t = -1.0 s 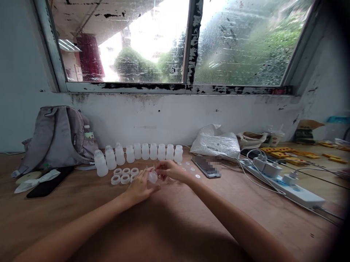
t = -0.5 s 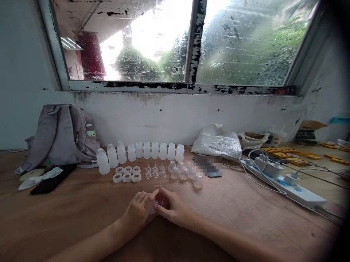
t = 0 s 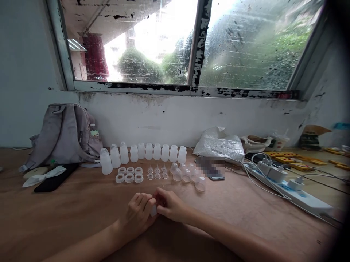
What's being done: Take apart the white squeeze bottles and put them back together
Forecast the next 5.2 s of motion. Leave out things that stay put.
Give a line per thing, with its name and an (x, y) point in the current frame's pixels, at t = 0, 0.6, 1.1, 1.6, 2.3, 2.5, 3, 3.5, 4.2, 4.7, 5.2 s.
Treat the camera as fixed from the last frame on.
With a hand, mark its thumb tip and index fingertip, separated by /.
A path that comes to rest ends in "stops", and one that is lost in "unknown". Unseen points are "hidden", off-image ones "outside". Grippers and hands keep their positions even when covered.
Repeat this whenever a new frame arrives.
white screw collar ring: (153, 210) (121, 189) (118, 187) stops
clear pointed nozzle: (156, 206) (150, 181) stops
white squeeze bottle: (124, 154) (124, 154) (124, 154) (124, 154) (124, 154) (124, 154) (123, 155) (126, 173) (145, 206) (146, 207) (146, 208)
white screw collar ring: (123, 146) (123, 146) (123, 146) (123, 146) (123, 146) (123, 146) (124, 147) (137, 165) (159, 199) (162, 201) (163, 201)
clear pointed nozzle: hidden hidden hidden hidden hidden hidden hidden (139, 163) (163, 197) (165, 199) (167, 199)
clear dome cap: (122, 143) (122, 143) (122, 143) (122, 143) (122, 143) (122, 143) (124, 143) (143, 162) (165, 196) (167, 198) (168, 199)
left hand: (157, 212)/(158, 200) (123, 192)/(119, 192) (120, 189)/(123, 182) (120, 188)/(124, 180) (120, 189)/(124, 182) (121, 188)/(124, 182) (120, 187)/(124, 181) (122, 186)/(116, 168) (139, 218)/(139, 197) (140, 220)/(139, 199) (140, 222)/(139, 201)
right hand: (160, 208)/(157, 204) (152, 184)/(150, 177) (151, 147)/(149, 145) (143, 145)/(142, 145) (142, 146)/(141, 146) (136, 144)/(135, 139) (121, 149)/(120, 143) (140, 160)/(140, 156) (159, 186)/(163, 202) (162, 186)/(170, 202) (164, 186)/(173, 201)

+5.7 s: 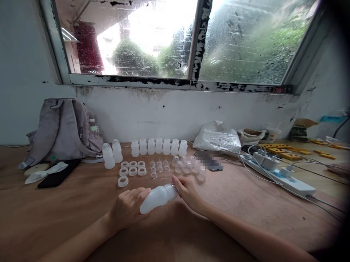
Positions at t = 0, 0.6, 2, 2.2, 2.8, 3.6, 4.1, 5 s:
white squeeze bottle: (154, 199) (153, 205) (141, 193) (135, 187) (130, 177) (131, 176) (139, 186) (138, 186)
white screw collar ring: (170, 191) (168, 196) (151, 185) (144, 178) (143, 173) (143, 168) (150, 174) (147, 166)
clear pointed nozzle: (175, 189) (173, 194) hidden hidden (148, 171) (149, 164) (153, 168) (149, 160)
clear dome cap: (176, 188) (175, 193) (191, 175) stops
left hand: (149, 208)/(151, 191) (149, 213)/(150, 197) (136, 199)/(138, 186) (132, 192)/(131, 182) (126, 173)/(126, 180) (129, 175)/(131, 176) (141, 197)/(144, 185) (142, 200)/(135, 181)
right hand: (172, 176)/(178, 190) (168, 181)/(173, 193) (153, 191)/(149, 184) (146, 180)/(143, 176) (145, 161)/(146, 173) (150, 164)/(150, 164) (152, 165)/(150, 166) (151, 159)/(146, 159)

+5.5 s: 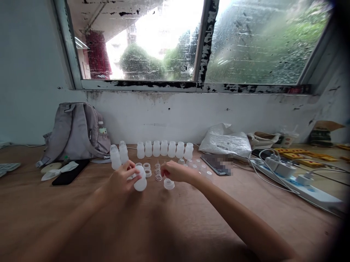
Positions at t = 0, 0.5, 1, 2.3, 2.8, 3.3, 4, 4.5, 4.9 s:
white squeeze bottle: (139, 179) (136, 153) stops
white screw collar ring: (169, 184) (169, 188) (170, 188) (156, 196) (156, 195) (156, 196) (145, 185) (140, 184) (140, 183)
clear pointed nozzle: (167, 178) (171, 184) (173, 185) (159, 194) (158, 193) (159, 194) (168, 176) stops
left hand: (139, 175)/(139, 174) (137, 148)/(135, 148) (135, 149)/(134, 148) (156, 199)/(157, 191) (158, 199)/(156, 191) (156, 202)/(157, 190) (145, 189)/(145, 185) (142, 186)/(140, 182) (142, 185)/(139, 182)
right hand: (169, 174)/(164, 179) (173, 188)/(173, 183) (173, 190)/(172, 183) (162, 196)/(159, 194) (162, 194)/(157, 192) (163, 194)/(157, 191) (172, 177)/(169, 172) (170, 178)/(167, 175) (169, 177)/(167, 173)

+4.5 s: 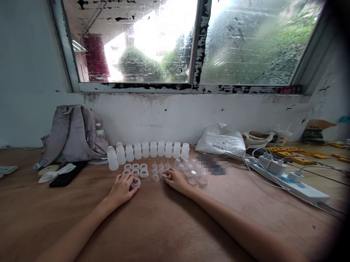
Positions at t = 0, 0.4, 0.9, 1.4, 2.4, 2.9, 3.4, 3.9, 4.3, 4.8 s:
white squeeze bottle: (121, 155) (121, 155) (121, 155) (123, 156) (179, 183) (177, 190) (172, 190) (175, 188) (181, 196) (181, 194)
white screw collar ring: (120, 147) (120, 147) (120, 147) (121, 147) (163, 169) (168, 179) (169, 177) (173, 173) (174, 180) (175, 180)
clear pointed nozzle: hidden hidden hidden hidden (161, 165) (167, 175) (169, 172) (174, 167) (175, 173) (175, 173)
clear dome cap: (119, 144) (119, 144) (119, 144) (120, 144) (162, 164) (168, 173) (169, 171) (176, 164) (192, 156) (186, 176)
left hand: (138, 186)/(136, 182) (138, 185)/(135, 182) (137, 182)/(136, 178) (124, 146)/(121, 141) (165, 165)/(165, 157) (176, 191)/(165, 166) (177, 197)/(174, 184) (177, 190)/(175, 190) (178, 197)/(178, 197) (179, 196)/(178, 196)
right hand: (165, 177)/(163, 174) (165, 177)/(163, 173) (166, 174)/(164, 172) (171, 173)/(167, 173) (171, 173)/(168, 173) (172, 173)/(169, 174) (173, 173)/(169, 167) (180, 159)/(175, 158) (191, 154)/(190, 153) (184, 176)/(183, 171)

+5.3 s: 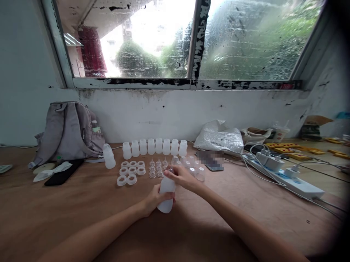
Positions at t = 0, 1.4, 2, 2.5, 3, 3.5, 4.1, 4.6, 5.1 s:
white squeeze bottle: (166, 196) (148, 189) (150, 191) (150, 191) (151, 190) (160, 184) (147, 168) (121, 153) (119, 154)
white screw collar ring: (169, 178) (160, 175) (162, 178) (162, 178) (163, 175) (171, 169) (170, 170) (169, 173) (168, 176)
clear pointed nozzle: (170, 172) (164, 171) (167, 173) (167, 172) (168, 170) (176, 165) (175, 165) (174, 168) (172, 170)
left hand: (174, 194)/(173, 193) (151, 183)/(157, 192) (154, 187)/(158, 195) (153, 187)/(158, 195) (153, 173)/(164, 190) (164, 188)/(161, 169) (148, 171)/(149, 161) (124, 149)/(124, 144) (121, 150)/(120, 148)
right hand: (166, 171)/(169, 177) (168, 176)/(164, 163) (167, 166)/(173, 173) (168, 167)/(170, 171) (170, 167)/(171, 165) (178, 164)/(177, 160) (177, 165)/(175, 161) (173, 167)/(172, 164) (171, 170)/(170, 168)

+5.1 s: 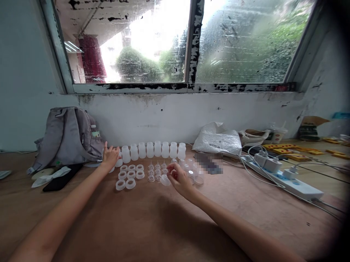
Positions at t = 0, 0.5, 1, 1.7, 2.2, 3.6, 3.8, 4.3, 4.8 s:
white screw collar ring: (166, 180) (164, 189) (158, 194) (154, 199) (144, 188) (140, 184) stops
clear pointed nozzle: (170, 174) (165, 183) (159, 190) (157, 193) (163, 178) stops
left hand: (120, 155)/(119, 152) (120, 155)/(120, 149) (154, 198)/(157, 191) (153, 204)/(155, 193) (144, 192)/(144, 189) (135, 178)/(135, 175) (122, 167)/(117, 170) (113, 169)/(105, 166) unknown
right hand: (169, 173)/(168, 171) (166, 183)/(162, 181) (158, 191)/(161, 191) (151, 201)/(159, 194) (163, 183)/(161, 176) (166, 180)/(164, 172) (167, 178)/(165, 168) (164, 181)/(162, 172) (164, 181)/(161, 173)

